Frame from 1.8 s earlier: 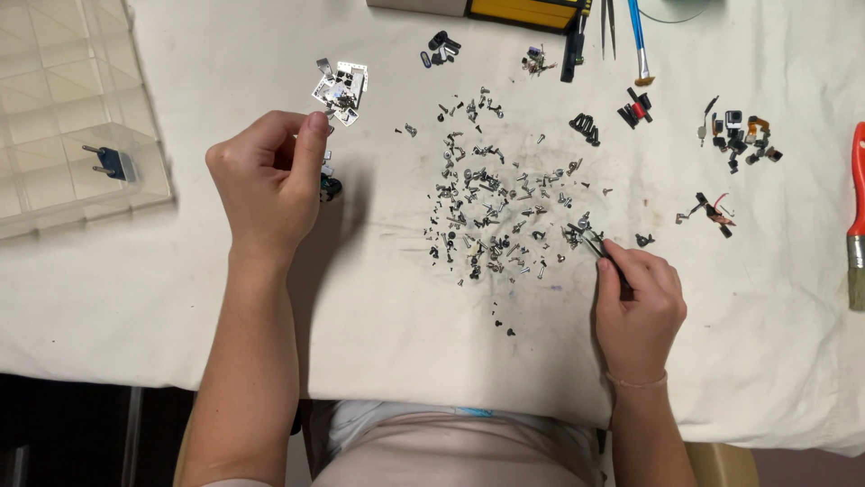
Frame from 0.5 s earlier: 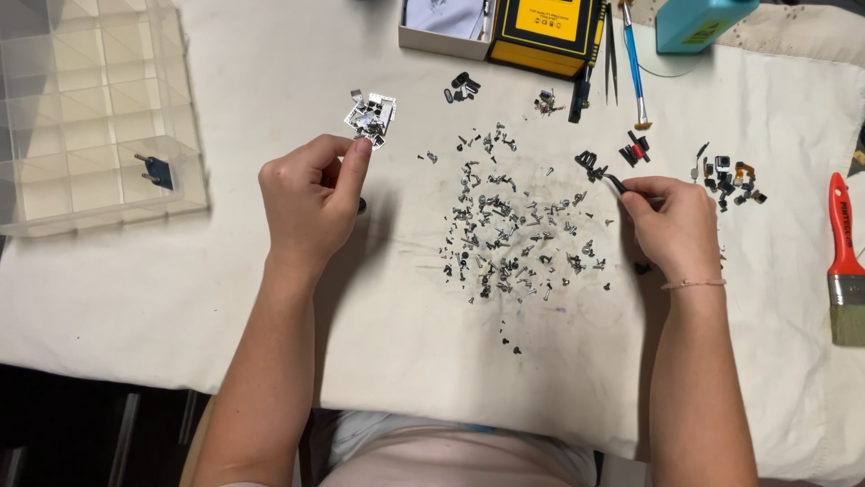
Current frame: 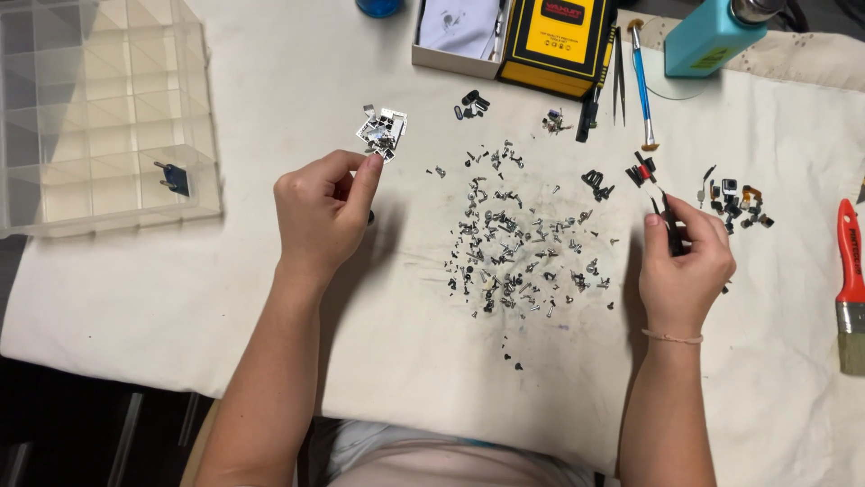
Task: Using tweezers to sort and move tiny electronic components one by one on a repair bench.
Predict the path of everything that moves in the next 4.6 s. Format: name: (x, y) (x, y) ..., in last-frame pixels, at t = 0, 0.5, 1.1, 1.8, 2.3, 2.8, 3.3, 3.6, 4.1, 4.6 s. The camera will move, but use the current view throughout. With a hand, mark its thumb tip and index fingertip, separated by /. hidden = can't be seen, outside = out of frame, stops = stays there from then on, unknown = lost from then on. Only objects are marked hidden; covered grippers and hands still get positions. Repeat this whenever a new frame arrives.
black curved tweezers: (670, 226) (653, 237) (645, 236) (633, 237) (635, 235) (632, 235) (561, 197) (555, 185) (510, 186) (494, 180)
right hand: (659, 218)/(666, 200) (649, 225)/(647, 218) (629, 231)/(650, 229) (619, 232)/(636, 239) (620, 233)/(637, 237) (620, 232)/(634, 226) (555, 197)/(557, 181) (548, 186)/(550, 171) (500, 186)/(498, 172) (487, 181)/(484, 172)

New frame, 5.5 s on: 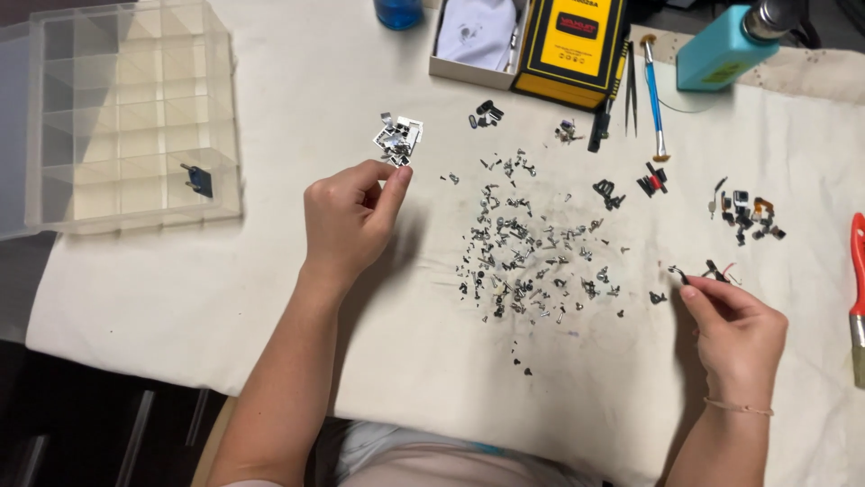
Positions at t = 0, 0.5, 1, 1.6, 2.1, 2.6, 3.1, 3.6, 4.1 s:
black curved tweezers: (693, 287) (676, 306) (675, 305) (687, 322) (592, 304) (590, 304) (592, 305) (676, 347) (683, 339)
tiny dark metal bracket: (673, 269) (657, 293) (656, 292) (658, 293) hidden hidden hidden hidden hidden
tiny dark component: hidden hidden hidden hidden (556, 283) (556, 283) (556, 285) (650, 313) (657, 301)
right hand: (684, 288)/(693, 280) (671, 311)/(675, 304) (670, 309)/(673, 302) (669, 314)/(680, 299) (587, 303)/(589, 287) (582, 301)/(580, 289) (581, 297)/(579, 289) (670, 337)/(675, 329) (677, 334)/(685, 320)

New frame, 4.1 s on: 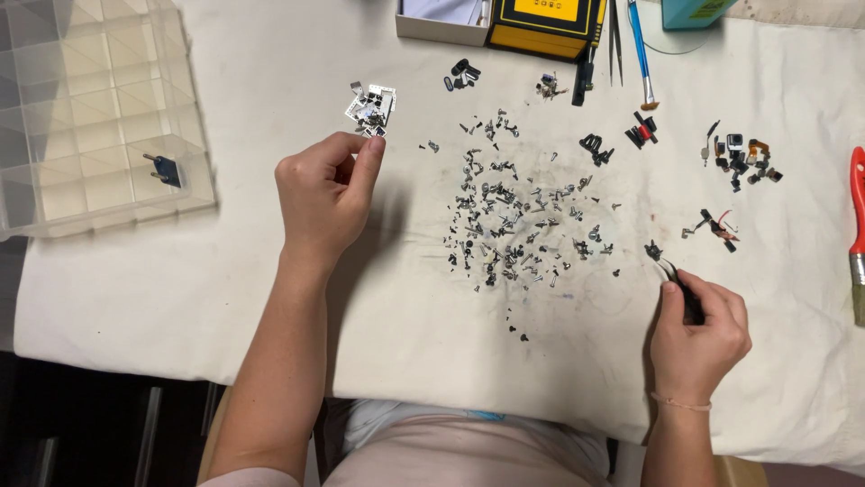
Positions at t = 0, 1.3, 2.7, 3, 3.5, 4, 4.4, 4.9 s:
black curved tweezers: (683, 291) (626, 279) (542, 280) (504, 259) (513, 262) (505, 261) (580, 271) (694, 287)
tiny dark component: hidden hidden hidden hidden (483, 247) (478, 247) (544, 251) (664, 261)
right hand: (676, 286)/(684, 272) (611, 268)/(620, 260) (530, 280)/(532, 262) (500, 256)/(495, 244) (507, 254)/(500, 246) (494, 253)/(489, 246) (563, 260)/(564, 248) (687, 278)/(689, 268)

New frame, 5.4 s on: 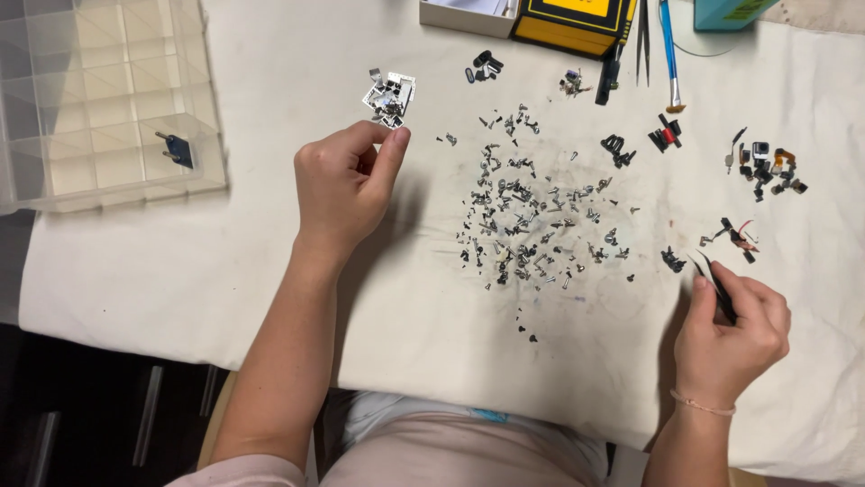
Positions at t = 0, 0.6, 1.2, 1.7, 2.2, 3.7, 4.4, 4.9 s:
black curved tweezers: (718, 289) (533, 299) (547, 303) (537, 295) (692, 298) (566, 270) (570, 271) (622, 271)
tiny dark component: hidden hidden hidden (504, 278) (663, 266) (682, 268) hidden hidden
tiny dark metal clip: hidden hidden hidden hidden hidden (541, 255) (541, 251) (596, 252)
right hand: (708, 279)/(721, 265) (527, 294)/(526, 284) (537, 293)/(536, 285) (532, 289)/(528, 283) (687, 289)/(691, 286) (558, 266)/(557, 254) (557, 260)/(555, 250) (608, 270)/(614, 259)

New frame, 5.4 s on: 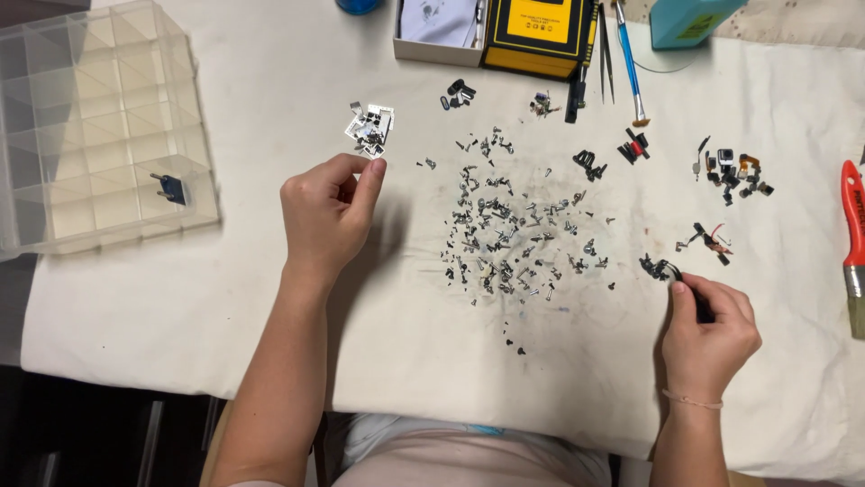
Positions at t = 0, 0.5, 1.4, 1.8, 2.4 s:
black curved tweezers: (692, 294) (685, 295) (685, 296) (538, 366) (540, 326)
right hand: (684, 285)/(685, 278) (675, 287)/(677, 276) (676, 286)/(684, 271) (526, 369)/(518, 367) (527, 329)/(521, 316)

